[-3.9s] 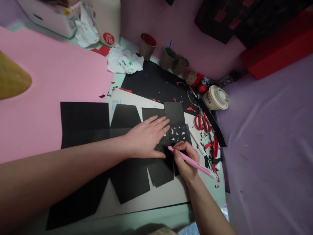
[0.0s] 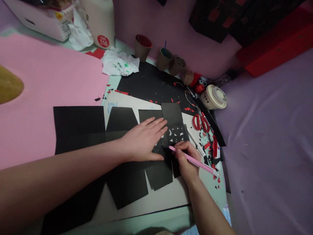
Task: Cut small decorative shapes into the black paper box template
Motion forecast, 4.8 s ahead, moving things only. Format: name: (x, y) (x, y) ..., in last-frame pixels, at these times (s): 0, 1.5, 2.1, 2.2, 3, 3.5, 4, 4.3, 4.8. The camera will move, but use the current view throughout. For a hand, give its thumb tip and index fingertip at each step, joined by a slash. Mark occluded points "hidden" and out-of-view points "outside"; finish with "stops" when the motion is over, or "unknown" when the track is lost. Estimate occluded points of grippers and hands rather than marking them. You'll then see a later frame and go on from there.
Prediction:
pink pen-style craft knife: (194, 161) (189, 150) stops
right hand: (177, 149)/(177, 153) (171, 148)/(171, 149) stops

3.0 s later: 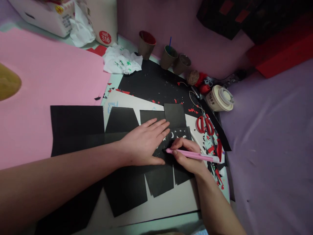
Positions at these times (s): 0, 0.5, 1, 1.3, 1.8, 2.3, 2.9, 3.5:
right hand: (173, 151)/(174, 153) (173, 151)/(175, 154) (173, 150)/(176, 153) (172, 152)/(174, 153) (174, 150)/(176, 154) (175, 148)/(178, 152) (178, 150)/(181, 154) (181, 149)/(180, 152)

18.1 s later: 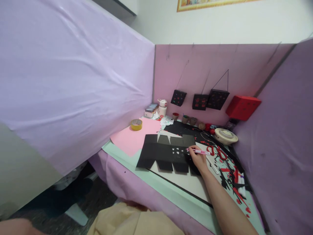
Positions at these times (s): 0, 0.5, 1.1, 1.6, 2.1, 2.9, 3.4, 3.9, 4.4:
pink pen-style craft knife: (200, 152) (198, 151) (205, 150) (210, 149) (207, 150) (198, 152) (199, 152) (199, 151) (203, 149)
right hand: (190, 148)/(189, 150) (190, 148)/(189, 150) (195, 146)/(194, 148) (200, 143)/(199, 145) (203, 143)/(201, 140) (195, 147)/(196, 145) (195, 147)/(196, 145) (195, 147)/(196, 145) (195, 144)/(198, 143)

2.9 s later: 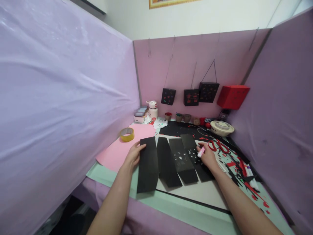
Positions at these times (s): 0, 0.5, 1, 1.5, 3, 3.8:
pink pen-style craft knife: (202, 151) (202, 151) (202, 151) (206, 148) (216, 147) (214, 148)
black paper box template: (169, 161) (169, 159) (169, 161) (170, 157) (168, 154) (171, 152)
left hand: (148, 144)/(147, 140) (148, 145)/(145, 139) (151, 149)/(151, 145) (147, 147)/(146, 141) (149, 145)/(146, 139) (186, 178)/(191, 164)
right hand: (197, 147)/(197, 144) (197, 147)/(198, 144) (197, 147)/(198, 144) (198, 144)/(199, 142) (205, 142)/(206, 140) (203, 143)/(206, 141)

